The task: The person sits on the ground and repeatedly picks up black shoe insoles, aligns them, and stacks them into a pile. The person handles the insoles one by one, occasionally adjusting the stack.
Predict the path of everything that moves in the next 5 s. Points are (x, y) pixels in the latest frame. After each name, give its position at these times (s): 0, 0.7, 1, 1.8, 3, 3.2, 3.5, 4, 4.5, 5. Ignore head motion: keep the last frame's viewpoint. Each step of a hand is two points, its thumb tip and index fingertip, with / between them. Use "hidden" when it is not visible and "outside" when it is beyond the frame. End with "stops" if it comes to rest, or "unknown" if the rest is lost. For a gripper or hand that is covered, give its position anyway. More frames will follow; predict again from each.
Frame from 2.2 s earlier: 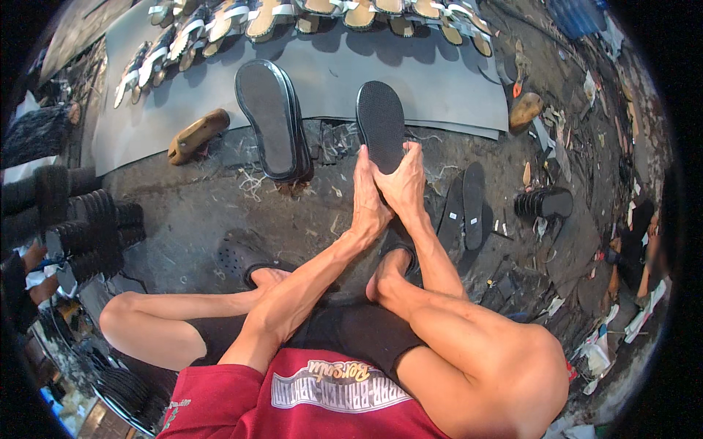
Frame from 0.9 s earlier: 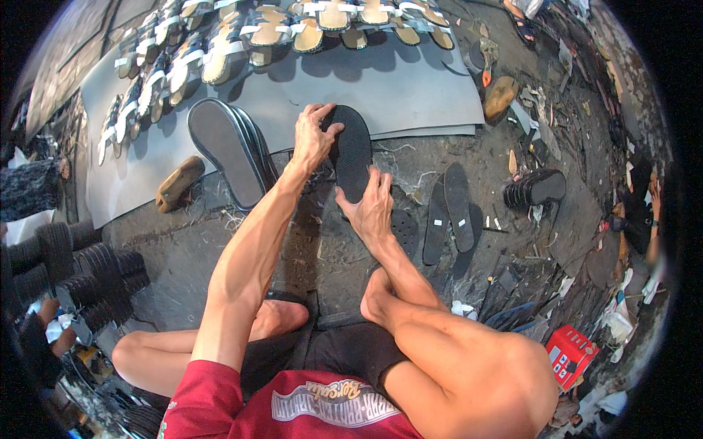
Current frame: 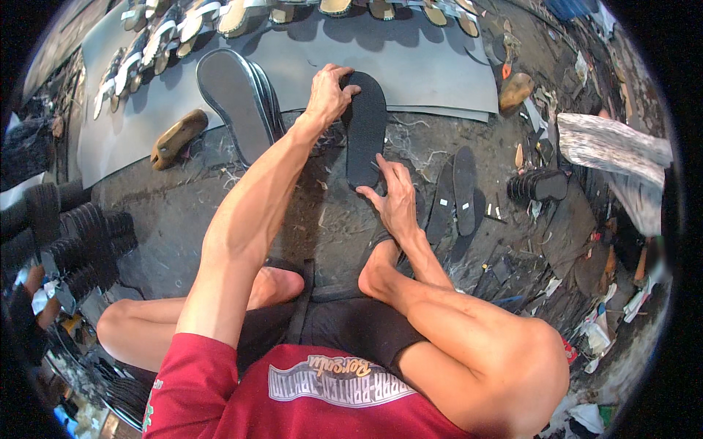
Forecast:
thin black insole template with white label on one side: (366, 130) (370, 129) (373, 128) (346, 116) stops
left hand: (358, 89)/(352, 69) (360, 90)/(352, 69) (357, 89)/(354, 69) (362, 158)/(370, 110) (385, 146)/(376, 125) (389, 146)/(380, 123) (390, 150)/(385, 123) (383, 146)/(373, 118) (370, 148)/(369, 116) (366, 155)/(378, 100)
right hand: (361, 191)/(381, 156) (362, 191)/(378, 158) (361, 191)/(378, 158) (413, 89)/(402, 87) (387, 55)/(381, 67) (352, 89)/(353, 99) (345, 100)/(348, 103) (358, 65)/(357, 68) (393, 86)/(389, 87) (381, 189)/(380, 176)

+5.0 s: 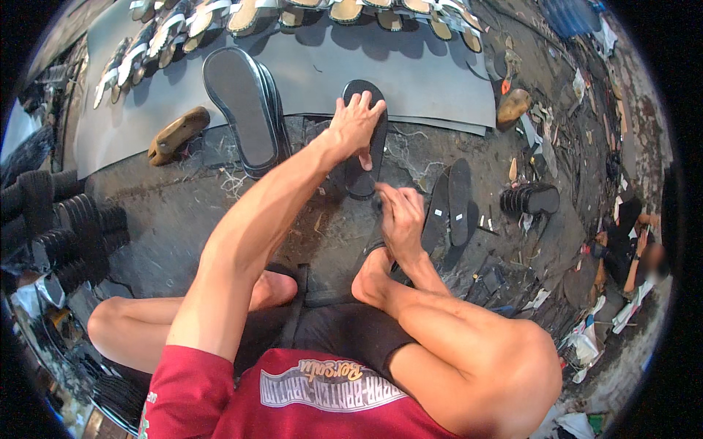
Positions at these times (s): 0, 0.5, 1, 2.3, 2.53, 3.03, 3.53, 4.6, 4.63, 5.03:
thin black insole template with white label on one side: (367, 143) (367, 143) (367, 143) (432, 123) (447, 163) (452, 200) (446, 213) stops
stack of black soles: (252, 116) (252, 116) (252, 116) (252, 116) (252, 116) (254, 117) (333, 147) (337, 203) (338, 202) (342, 198)
black rubber sole: hidden hidden hidden (318, 105) (239, 106) (249, 106) hidden hidden hidden hidden
left hand: (362, 163)/(377, 108) (358, 143)/(376, 105) (360, 150)/(376, 114) (340, 174)/(289, 135) (281, 155)/(224, 128) (255, 115)/(262, 120) (331, 197)/(277, 146) (341, 237)/(313, 178) (339, 236)/(313, 177) (333, 230)/(309, 173)
right hand: (377, 197)/(376, 184) (350, 154)/(348, 141) (359, 204)/(358, 197) (416, 159)/(451, 144) (436, 191)/(465, 180) (442, 227)/(464, 218) (445, 163)/(448, 160) (407, 129)/(394, 111) (407, 126)/(393, 111) (388, 134)/(360, 140)

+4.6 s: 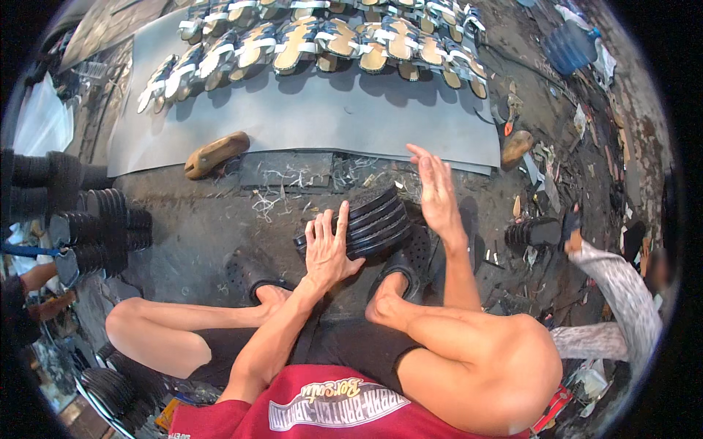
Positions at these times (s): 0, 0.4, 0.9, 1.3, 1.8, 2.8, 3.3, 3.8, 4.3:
stack of black soles: (362, 225) (367, 220) (368, 241) (369, 227) (199, 187) (166, 223) (159, 225) stops
stack of black soles: (534, 233) (534, 233) (534, 233) (534, 233) (534, 233) (537, 233) (534, 220) (468, 204) (352, 206)
left hand: (359, 260)/(342, 201) (354, 252)/(339, 197) (381, 257)/(341, 211) (374, 254)/(350, 199) (202, 189)/(201, 174) (158, 181)/(148, 175) (303, 186)/(299, 168) (426, 200)/(388, 163) (345, 242)/(325, 181)
right hand: (425, 159)/(414, 147) (409, 168)/(384, 173) (381, 228)/(372, 184) (467, 173)/(446, 156) (497, 194)/(475, 187) (544, 226)/(532, 230) (535, 206)/(524, 225) (464, 228)/(450, 211) (413, 196)/(409, 189)

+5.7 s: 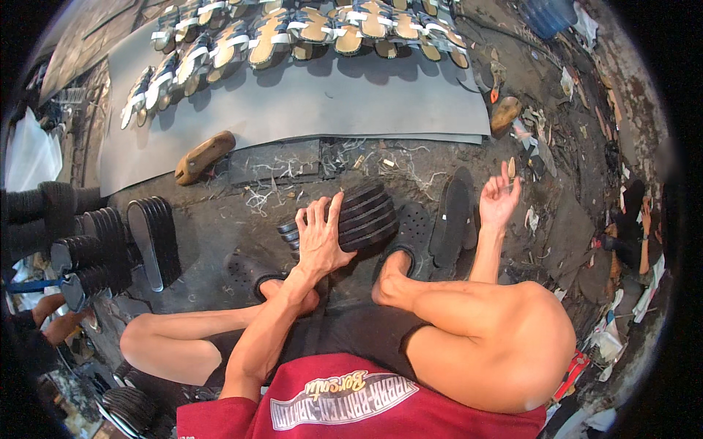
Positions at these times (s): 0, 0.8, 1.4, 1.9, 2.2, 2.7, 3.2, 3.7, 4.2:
thin black insole template with white label on one side: (451, 219) (451, 219) (451, 219) (456, 212) (482, 191) (392, 148) (375, 152) (377, 146) (379, 146)
stack of black soles: (351, 222) (365, 207) (358, 195) (377, 161) (364, 157) (356, 159) hidden hidden hidden
black rubber sole: hidden hidden hidden (375, 157) (363, 154) (357, 154) hidden hidden hidden
left hand: (352, 250)/(339, 192) (368, 246)/(332, 183) (359, 226)/(322, 176) (365, 150)/(368, 156) (349, 151)/(327, 143) (322, 124)/(322, 117) (375, 133)/(367, 98) (372, 129)/(366, 102) (373, 126)/(366, 100)
right hand: (515, 174)/(505, 161) (401, 143)/(398, 119) (443, 182)/(452, 175) (446, 236)/(466, 224) (484, 211)/(484, 199) (401, 172)/(407, 154) (366, 233)/(380, 187) (365, 233)/(377, 189) (366, 230)/(382, 185)

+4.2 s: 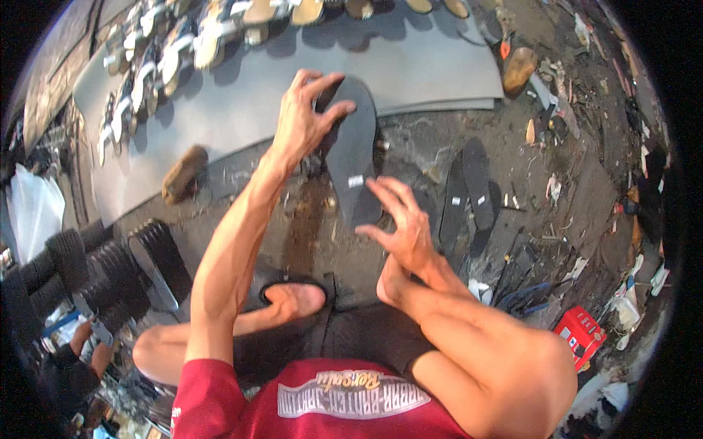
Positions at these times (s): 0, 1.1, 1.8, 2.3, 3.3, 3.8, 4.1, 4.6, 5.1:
left hand: (353, 108)/(340, 76) (358, 102)/(342, 70) (358, 189)/(367, 129) (386, 171)/(377, 142) (374, 175)/(373, 130) (362, 182)/(368, 131) (381, 151)/(369, 117) (382, 146)/(378, 112) (359, 192)/(378, 118)
right hand: (360, 232)/(372, 179) (363, 226)/(383, 177) (365, 225)/(383, 180) (398, 67)/(386, 84) (384, 69)/(380, 69) (395, 239)/(387, 227) (347, 204)/(339, 178) (357, 202)/(347, 185) (396, 211)/(393, 209)

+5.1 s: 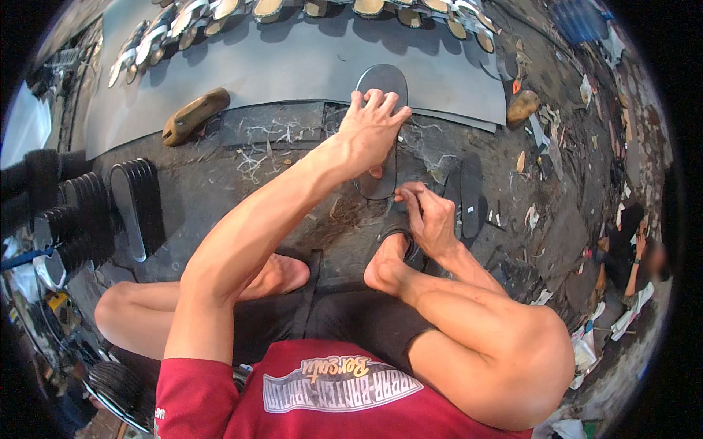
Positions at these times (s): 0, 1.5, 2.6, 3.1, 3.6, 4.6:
left hand: (369, 173)/(404, 110) (378, 99)/(372, 67) (380, 95)/(377, 66) (380, 97)/(376, 68) (378, 99)/(386, 75) (399, 166)/(393, 146)
right hand: (406, 192)/(403, 191) (354, 166)/(396, 137) (369, 198)/(395, 162) (368, 198)/(394, 162) (368, 199)/(395, 163) (357, 105)/(360, 112)

